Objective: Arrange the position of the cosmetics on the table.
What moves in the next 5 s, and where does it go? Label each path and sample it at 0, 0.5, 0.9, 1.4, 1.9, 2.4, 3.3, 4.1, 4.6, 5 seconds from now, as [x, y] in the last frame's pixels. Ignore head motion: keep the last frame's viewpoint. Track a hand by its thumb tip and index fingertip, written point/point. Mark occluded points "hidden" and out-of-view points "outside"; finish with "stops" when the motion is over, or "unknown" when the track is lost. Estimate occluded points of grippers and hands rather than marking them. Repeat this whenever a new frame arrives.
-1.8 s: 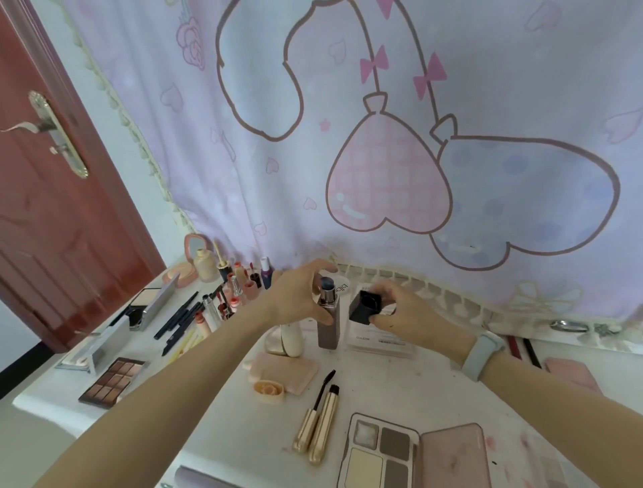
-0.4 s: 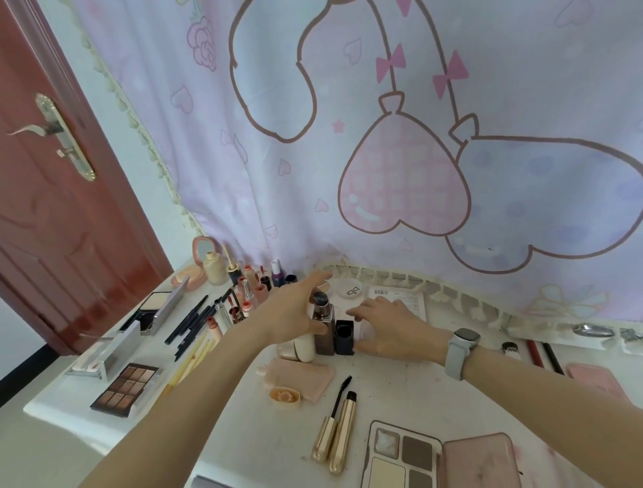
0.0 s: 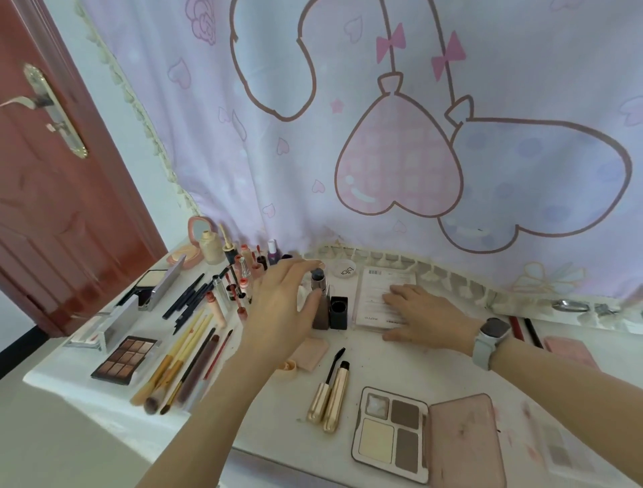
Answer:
clear false eyelash box: [384, 298] [421, 262] [469, 244] [444, 244] [431, 254] [414, 259] [417, 293] [408, 300] [415, 295] [409, 296]
left hand: [315, 287]/[318, 261] [366, 295]/[370, 271] [398, 255]/[364, 226] [357, 239]/[362, 228] [374, 246]/[384, 225] [409, 253]/[375, 229] [400, 261]/[371, 252] [403, 328]/[400, 291] [412, 315]/[408, 281] [412, 356]/[410, 347]
right hand: [381, 331]/[384, 293] [433, 254]/[443, 253] [490, 211]/[471, 233] [431, 277]/[413, 245] [420, 288]/[402, 256] [424, 287]/[410, 270] [474, 272]/[472, 280] [476, 289]/[477, 281] [493, 296]/[487, 297] [474, 357]/[479, 341]

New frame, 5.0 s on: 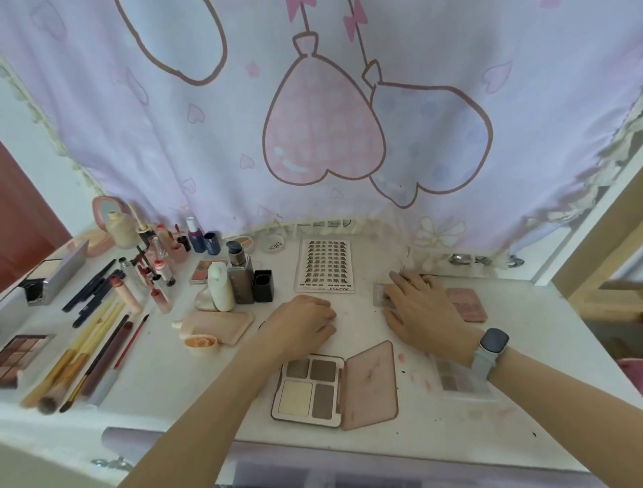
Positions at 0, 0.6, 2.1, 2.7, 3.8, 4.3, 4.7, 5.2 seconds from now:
small clear square compact: [383, 295] [355, 277] [310, 265] [320, 293] [318, 314] [311, 314] [305, 314] [305, 314]
white lip gloss tube: hidden hidden hidden hidden [405, 302] [321, 299] [230, 310] [144, 328]
lip gloss cap with wand: hidden hidden hidden hidden [407, 286] [338, 285] [235, 302] [157, 321]
left hand: [334, 318]/[334, 311] [341, 286]/[351, 276] [319, 271]/[305, 241] [307, 281]/[313, 274] [320, 317]/[318, 279] [342, 299]/[339, 271] [234, 307]/[255, 315] [156, 328]/[173, 341]
right hand: [389, 313]/[393, 299] [358, 293]/[353, 267] [326, 272]/[321, 266] [355, 281]/[349, 282] [394, 305]/[399, 294] [336, 268]/[342, 277] [252, 288]/[250, 290] [187, 307]/[165, 291]

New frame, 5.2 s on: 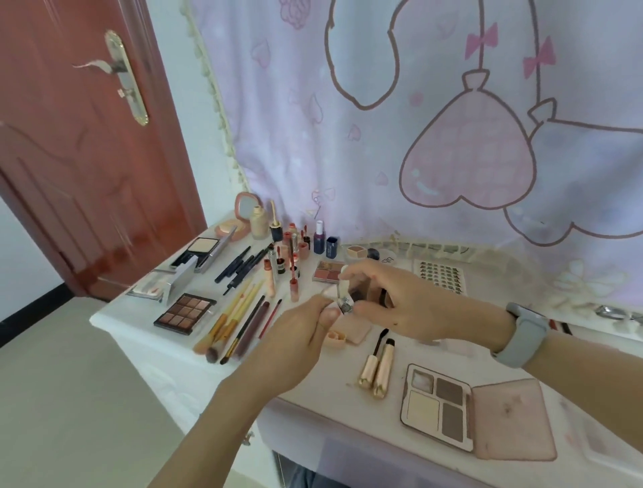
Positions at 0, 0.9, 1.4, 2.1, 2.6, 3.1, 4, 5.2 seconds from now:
white lip gloss tube: [334, 308] [297, 332] [277, 317] stops
lip gloss cap with wand: [346, 304] [325, 302] [307, 287] [293, 304] stops
red makeup pencil: [559, 336] [559, 336] [559, 336] [559, 336] [559, 336] [559, 336] [525, 335] [437, 302]
red pencil cap: hidden hidden hidden hidden hidden hidden [497, 327] [365, 316]
left hand: [336, 310]/[337, 325] [300, 317]/[311, 338] [285, 317]/[279, 310] [279, 311]/[272, 309] [285, 307]/[269, 300] [352, 271]/[352, 259] [498, 325]/[500, 297] [381, 324]/[387, 298]
right hand: [350, 299]/[333, 280] [349, 292]/[326, 293] [301, 294]/[299, 283] [290, 301]/[295, 295] [289, 303]/[298, 283] [390, 262]/[378, 257] [540, 333]/[527, 332] [466, 286]/[468, 288]

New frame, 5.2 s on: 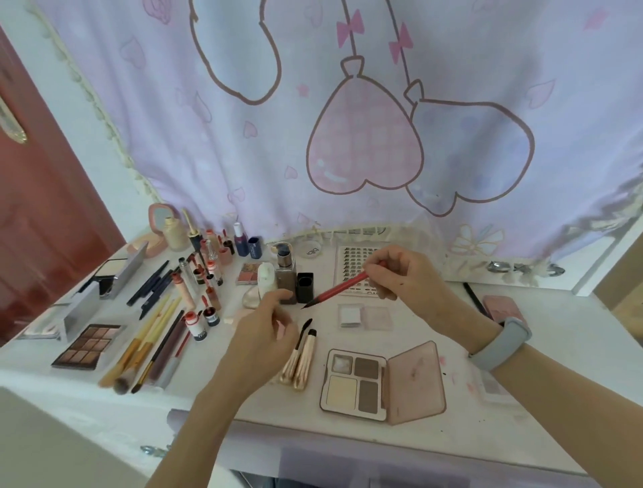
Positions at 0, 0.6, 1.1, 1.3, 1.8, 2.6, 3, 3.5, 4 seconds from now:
red makeup pencil: [340, 288] [295, 255] [157, 259] [139, 250] [144, 280] hidden hidden hidden [150, 277]
red pencil cap: [278, 314] [204, 327] [94, 339] [50, 322] [27, 299] hidden hidden hidden [134, 295]
left hand: [295, 319]/[297, 292] [211, 328]/[211, 323] [69, 334]/[88, 346] [38, 320]/[61, 325] [24, 298]/[39, 297] [147, 271]/[150, 271] [157, 265]/[162, 252] [133, 260]/[138, 251] [290, 266]/[295, 250]
right hand: [365, 267]/[364, 269] [331, 258]/[319, 260] [168, 264]/[158, 273] [129, 255]/[133, 265] [142, 285]/[147, 287] [188, 206]/[181, 216] [211, 200]/[204, 209] [212, 210]/[204, 215] [342, 243]/[328, 241]

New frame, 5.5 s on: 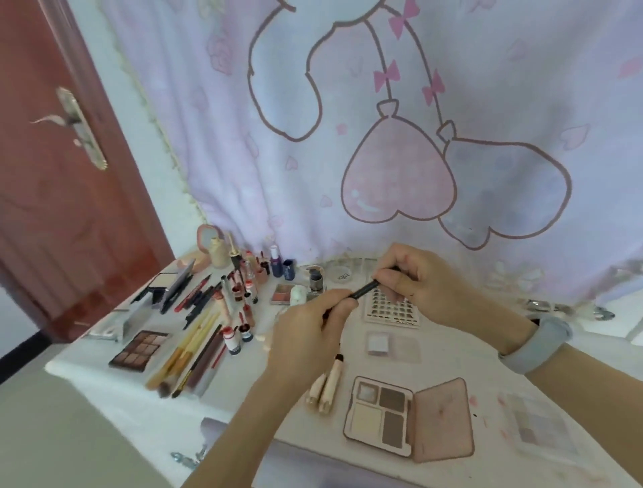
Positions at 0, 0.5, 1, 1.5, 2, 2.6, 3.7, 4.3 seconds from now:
black makeup pencil: [361, 292] [194, 246] [179, 286] hidden hidden hidden [209, 282] [194, 291]
black pencil cap: [335, 309] [129, 314] [90, 327] [183, 285] hidden hidden hidden hidden
left hand: [351, 297]/[358, 296] [121, 319]/[132, 290] [95, 330]/[95, 322] [173, 287]/[187, 274] [203, 286]/[202, 289] [202, 283]/[207, 279] [206, 298]/[204, 296] [203, 284]/[204, 274]
right hand: [375, 273]/[379, 281] [226, 227]/[212, 229] [194, 275]/[200, 277] [220, 238]/[225, 245] [249, 234]/[240, 227] [291, 219]/[268, 195] stops

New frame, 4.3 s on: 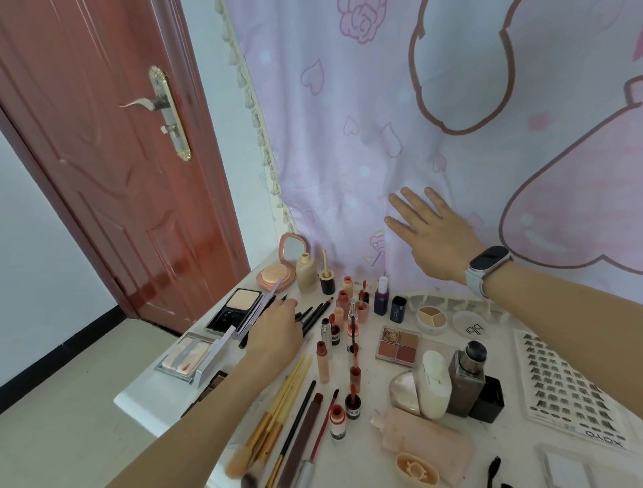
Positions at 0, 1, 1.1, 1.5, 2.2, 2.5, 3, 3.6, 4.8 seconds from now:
pink blush compact: hidden outside outside outside outside [577, 424] [431, 439] [474, 472] outside
left hand: [297, 314]/[296, 300] outside outside outside outside [606, 450]/[529, 348] [447, 455]/[416, 371] outside/[477, 418] outside
right hand: [414, 241]/[388, 211] outside outside outside outside [594, 451]/[570, 422] [446, 458]/[428, 445] [483, 470]/[446, 445] outside

